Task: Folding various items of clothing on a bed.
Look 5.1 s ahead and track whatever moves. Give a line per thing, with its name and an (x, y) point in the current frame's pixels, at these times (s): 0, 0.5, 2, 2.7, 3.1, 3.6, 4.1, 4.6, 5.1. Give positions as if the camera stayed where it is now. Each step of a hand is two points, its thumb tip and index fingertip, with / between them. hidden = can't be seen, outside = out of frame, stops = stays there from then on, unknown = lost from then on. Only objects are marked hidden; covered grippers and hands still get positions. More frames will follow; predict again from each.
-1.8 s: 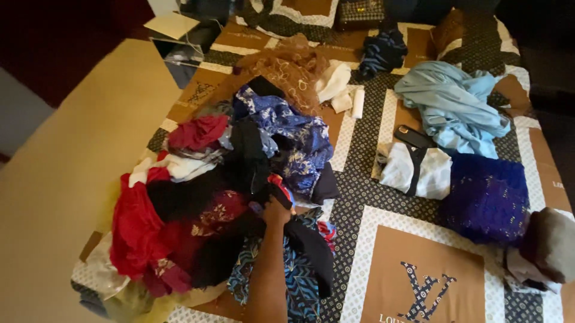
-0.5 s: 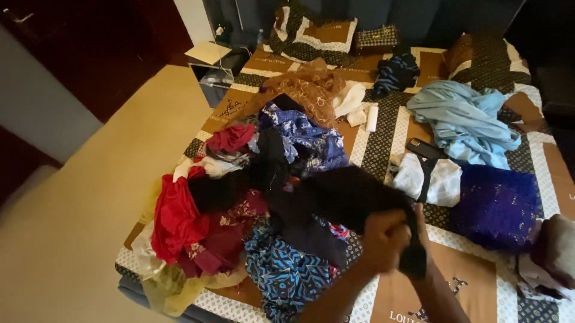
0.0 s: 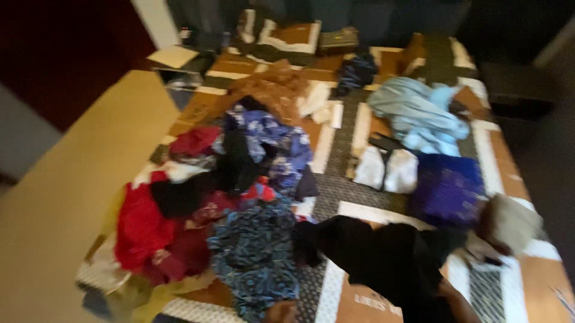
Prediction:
black trousers: (368, 238) (438, 279) (507, 294) (476, 260) (440, 248) (412, 266) (399, 272) (400, 279) (426, 247)
left hand: (303, 294)/(305, 293) (386, 260)/(394, 279) (446, 260)/(437, 238) (427, 201)/(426, 192) (409, 187)/(416, 177) (401, 206)/(405, 191) (379, 223)/(381, 219) (361, 198)/(352, 197) (366, 222)/(347, 215)

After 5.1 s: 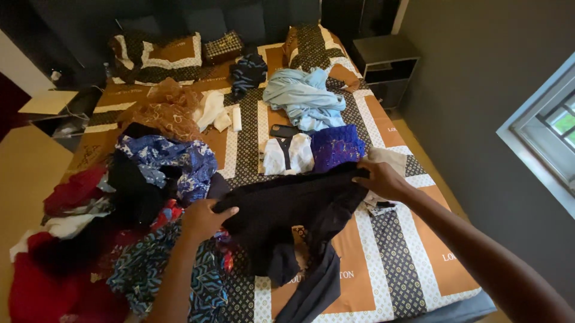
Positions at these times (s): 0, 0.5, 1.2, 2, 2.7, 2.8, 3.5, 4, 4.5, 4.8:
black trousers: (292, 215) (301, 200) (299, 184) (302, 214) (311, 210) (299, 207) (277, 196) (276, 190) (280, 203) (280, 199)
left hand: (236, 211)/(222, 210) (240, 178)/(243, 184) (276, 127)/(277, 133) (250, 162)/(271, 165) (294, 224)/(302, 225) (285, 223)/(291, 221) (266, 215)/(262, 215) (279, 226)/(276, 230) (281, 238)/(281, 240) (274, 218)/(273, 220)
right hand: (356, 182)/(356, 167) (358, 156)/(354, 146) (315, 159)/(308, 148) (313, 172)/(311, 171) (309, 138)/(303, 147) (302, 141)/(295, 150) (293, 149)/(293, 153) (283, 191)/(296, 189) (311, 229)/(313, 232) (311, 236)/(313, 242)

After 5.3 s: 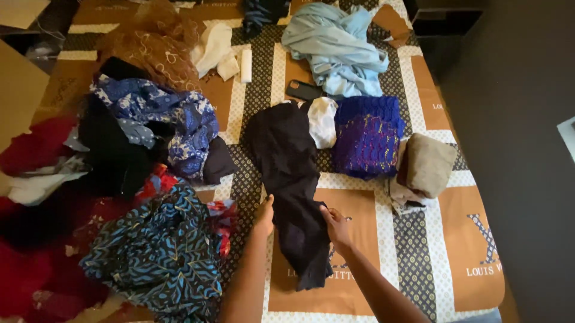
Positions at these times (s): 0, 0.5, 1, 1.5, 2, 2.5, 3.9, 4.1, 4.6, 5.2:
black trousers: (291, 184) (287, 195) (286, 193) (286, 200) (290, 210) (286, 211) (294, 220) (292, 219) (290, 201) (300, 185)
left hand: (271, 195)/(271, 196) (283, 243)/(291, 244) (280, 239)/(278, 245) (276, 268)/(279, 259) (300, 288)/(310, 286) (299, 302)/(298, 298) outside outside (283, 215)/(269, 218) (275, 172)/(275, 172)
right hand: (320, 211)/(319, 216) (306, 238)/(303, 229) (321, 253)/(323, 251) (330, 253)/(326, 256) (323, 260)/(314, 259) (327, 283)/(332, 275) outside outside (308, 224)/(328, 214) (330, 175)/(318, 171)

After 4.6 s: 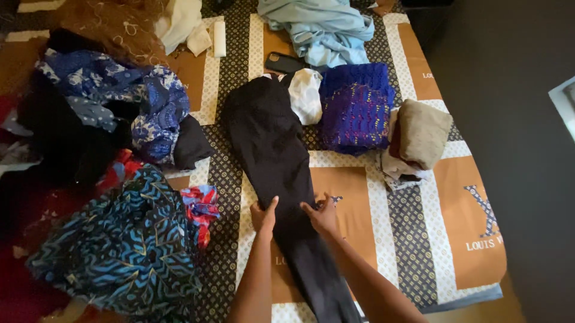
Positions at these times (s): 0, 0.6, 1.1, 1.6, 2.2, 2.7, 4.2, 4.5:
black trousers: (282, 184) (290, 160) (273, 127) (282, 155) (292, 224) (288, 206) (291, 198) (315, 209)
left hand: (275, 199)/(262, 203) (261, 146)/(261, 147) (229, 53)/(230, 65) (265, 225)/(258, 223) (282, 286)/(267, 301) (279, 215)/(268, 200) (275, 251)/(285, 242) (254, 193)/(276, 184)
right hand: (302, 206)/(323, 195) (323, 148)/(310, 144) (308, 46)/(306, 37) (327, 217)/(328, 212) (331, 287)/(336, 288) (300, 219)/(312, 197) (338, 242)/(327, 228) (337, 154)/(339, 132)

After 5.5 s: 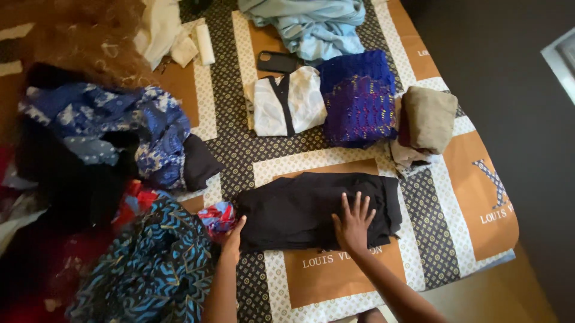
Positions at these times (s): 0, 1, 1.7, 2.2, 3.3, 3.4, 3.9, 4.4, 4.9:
black trousers: (314, 212) (319, 214) (333, 210) (341, 208) (340, 202) (340, 202) (341, 207) (332, 237) (350, 236)
left hand: (243, 218)/(242, 221) (251, 196)/(235, 198) (264, 211)/(255, 205) (306, 211)/(311, 200) (300, 192)/(306, 175) (300, 193)/(304, 174) (294, 214)/(286, 210) (269, 229)/(269, 227) (323, 247)/(306, 235)
right hand: (329, 213)/(340, 192) (325, 208)/(337, 184) (267, 242)/(283, 214) (307, 229)/(304, 231) (296, 221)/(306, 197) (297, 234)/(309, 209) (296, 246)/(310, 212) (326, 287)/(319, 267) (364, 263)/(363, 259)

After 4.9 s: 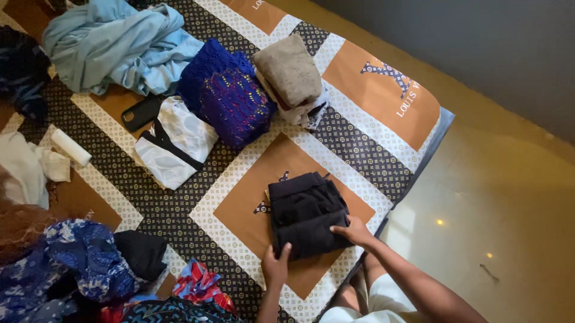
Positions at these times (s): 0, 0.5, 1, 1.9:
black trousers: (307, 217) (305, 214) (305, 218) (296, 198)
left hand: (291, 246)/(276, 244) (279, 240)/(271, 224) (296, 259)/(300, 231) (258, 200)/(247, 200)
right hand: (332, 230)/(332, 226) (318, 246)/(313, 221) (341, 249)/(320, 226) (314, 184)/(312, 176)

